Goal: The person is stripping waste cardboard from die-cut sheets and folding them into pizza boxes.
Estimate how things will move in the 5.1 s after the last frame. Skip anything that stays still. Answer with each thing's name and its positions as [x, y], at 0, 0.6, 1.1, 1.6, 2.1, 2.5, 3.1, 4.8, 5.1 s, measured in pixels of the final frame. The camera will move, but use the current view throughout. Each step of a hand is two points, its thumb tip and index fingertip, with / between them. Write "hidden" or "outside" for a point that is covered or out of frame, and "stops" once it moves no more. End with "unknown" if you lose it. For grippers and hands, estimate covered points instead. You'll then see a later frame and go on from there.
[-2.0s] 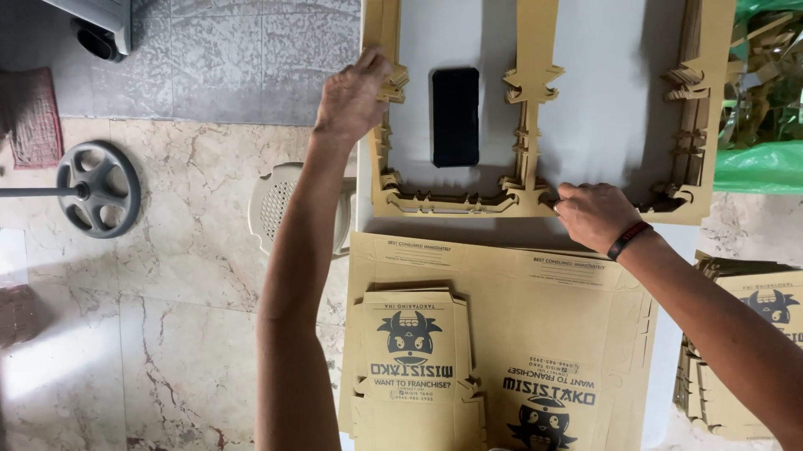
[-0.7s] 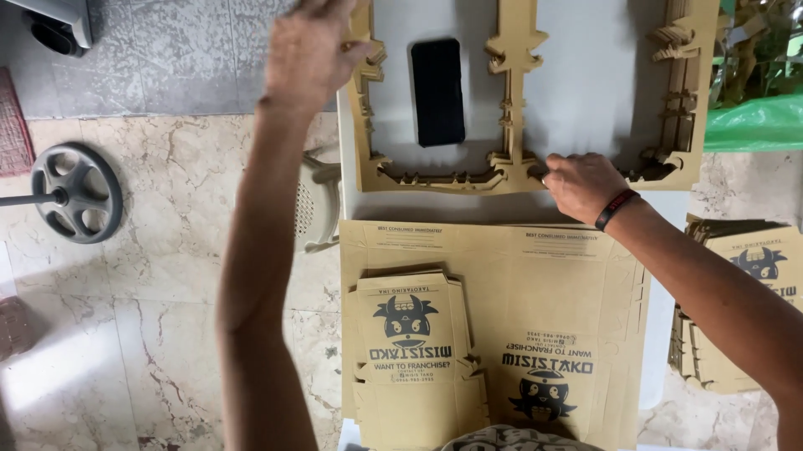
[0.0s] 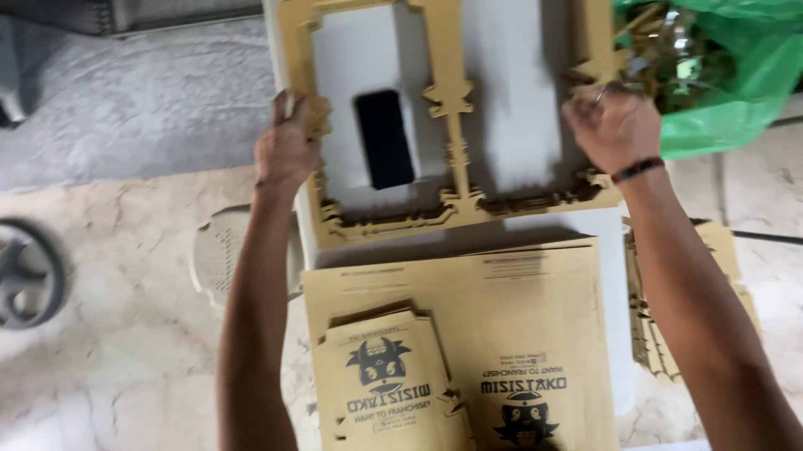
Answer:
cardboard waste frames: [449, 98] [445, 97] [443, 99] [450, 106] [449, 101] [442, 99] [467, 93] [446, 104] [448, 102]
left hand: [309, 145]/[310, 102] [295, 143]/[294, 113] [295, 140]/[318, 106] [305, 151]/[313, 113] [301, 142]/[310, 109] [316, 127]/[323, 69] [359, 84]/[346, 73] [301, 150]/[314, 107] [306, 146]/[308, 111]
right hand: [567, 111]/[575, 110] [602, 99]/[609, 59] [588, 64]/[579, 70] [590, 104]/[581, 68] [588, 102]/[580, 69] [584, 99]/[577, 68] [586, 101]/[574, 75] unknown

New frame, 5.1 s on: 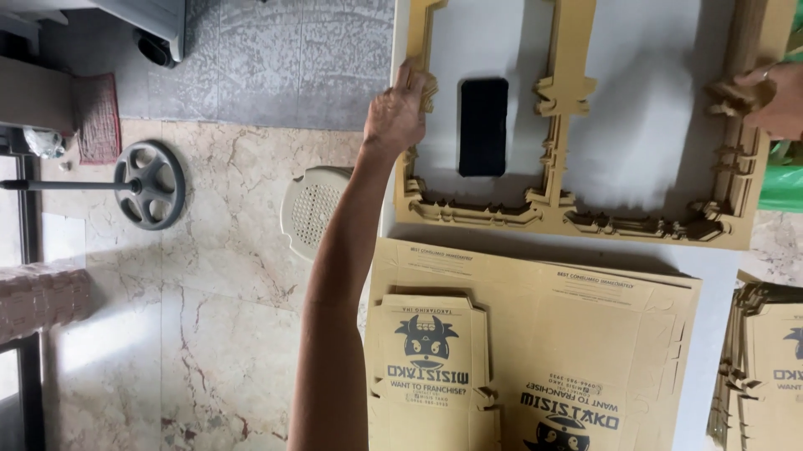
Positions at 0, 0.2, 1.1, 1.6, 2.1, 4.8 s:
cardboard waste frames: [566, 95] [565, 94] [572, 91] [579, 93] [585, 85] [601, 56]
left hand: [410, 116]/[421, 81] [390, 110]/[403, 66] [414, 119]/[423, 67] [411, 105]/[422, 51] [397, 96]/[420, 41] [386, 62]/[406, 4]
right hand: [742, 78]/[755, 121] [738, 92]/[751, 109] [752, 92]/[748, 67] [763, 101]/[758, 64] [798, 93]/outside unknown

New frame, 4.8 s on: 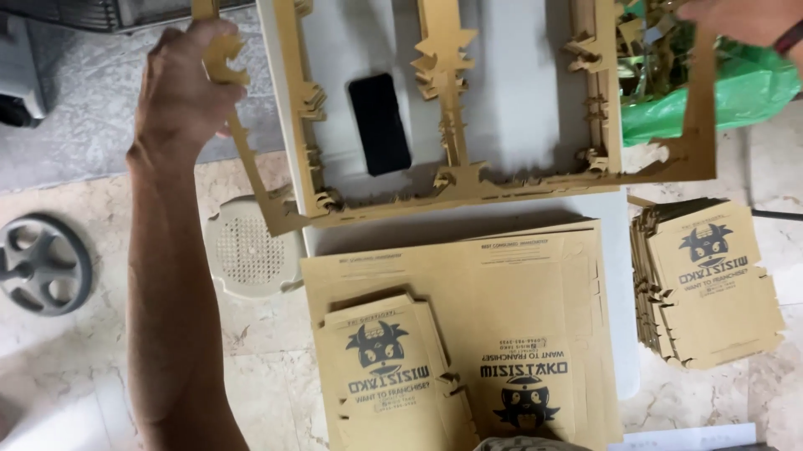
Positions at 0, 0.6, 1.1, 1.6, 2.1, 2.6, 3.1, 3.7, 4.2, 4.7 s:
cardboard waste frames: [445, 48] [443, 78] [448, 80] [460, 181] stops
stack of cut box blanks: [389, 382] [389, 382] [389, 382] [389, 382] [401, 382] outside outside outside [709, 286] [730, 324]
left hand: [237, 91]/[239, 27] [301, 122]/[306, 86] [313, 128]/[308, 69] [331, 396]/[288, 373] outside outside outside outside outside outside

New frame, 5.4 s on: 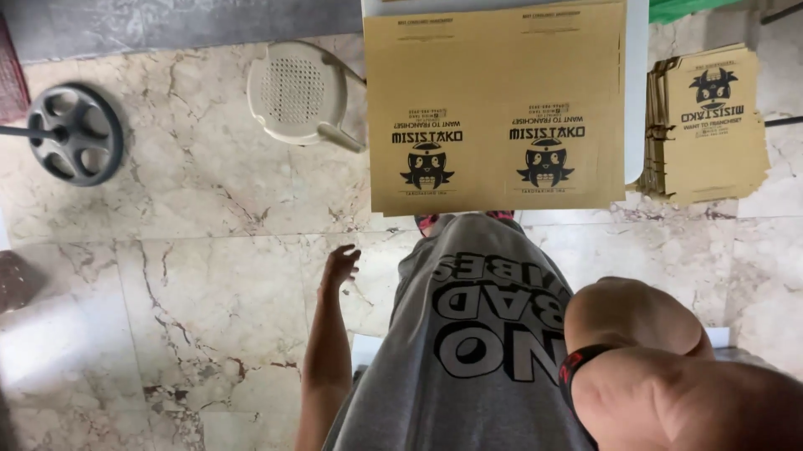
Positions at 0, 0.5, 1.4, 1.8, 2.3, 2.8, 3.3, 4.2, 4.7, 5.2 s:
left hand: [360, 251]/[352, 245] [375, 189]/[363, 175] [378, 203]/[372, 199] [385, 201]/[379, 190] [387, 212]/[379, 195] [397, 202]/[383, 190] [394, 199]/[388, 190] [388, 196]/[391, 204] [388, 193]/[394, 196] [386, 194]/[392, 197]
right hand: [645, 432]/[574, 389] [727, 210]/[709, 157] [611, 182]/[634, 184] [611, 192]/[616, 197] [627, 182]/[636, 174] [610, 179]/[614, 176] [609, 179]/[614, 187] [596, 174]/[612, 184] [610, 181]/[609, 182] [608, 177]/[616, 181]

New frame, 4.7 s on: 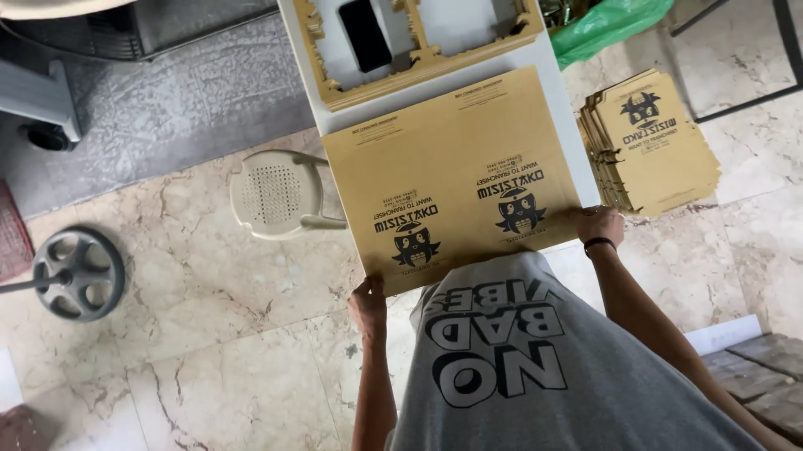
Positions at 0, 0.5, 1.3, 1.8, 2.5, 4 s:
printed die-cut cardboard sheets: [452, 179] [452, 181] [463, 175] [480, 204] stops
left hand: [377, 278]/[384, 279] [375, 279]/[382, 279] [377, 275]/[370, 266] [396, 299]/[378, 290] [367, 149]/[362, 133] [553, 267]/[564, 214]
right hand: [581, 214]/[581, 214] [577, 211]/[586, 213] [570, 210]/[567, 212] [581, 247]/[577, 258] [581, 240]/[582, 247] [564, 262]/[568, 269]

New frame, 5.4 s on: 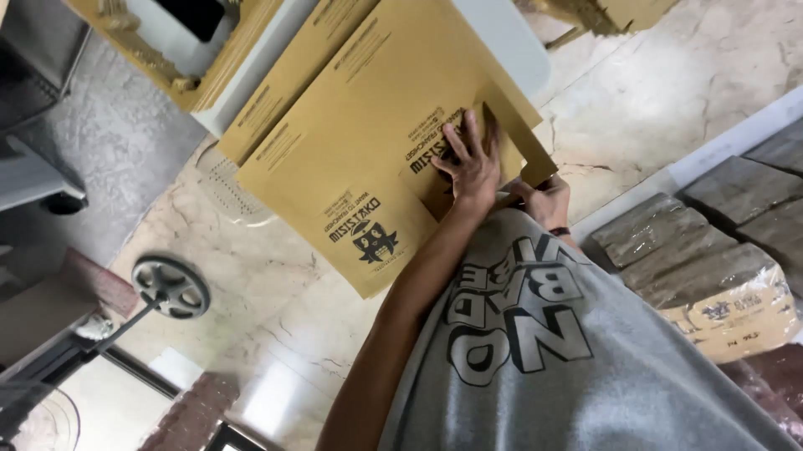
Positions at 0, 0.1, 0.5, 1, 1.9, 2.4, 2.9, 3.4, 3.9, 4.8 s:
printed die-cut cardboard sheets: [391, 144] [389, 151] [385, 150] [381, 152] [368, 149] [366, 146] [368, 153] [356, 166] [359, 155] [380, 169]
left hand: [478, 164]/[491, 130] [483, 176]/[491, 132] [490, 153]/[448, 94] [470, 138]/[446, 88] [460, 102]/[426, 50] [446, 114]/[426, 52] [434, 113]/[450, 66] [440, 106]/[445, 76] [424, 117]/[440, 77] [360, 293]/[352, 280]
right hand: [514, 192]/[518, 187] [507, 194]/[515, 187] [505, 164]/[527, 163] [493, 125]/[514, 130] [488, 87]/[489, 114] [455, 83]/[452, 103] [446, 78]/[454, 104] [428, 64]/[445, 94] [506, 22]/[494, 52] [526, 183]/[508, 190]

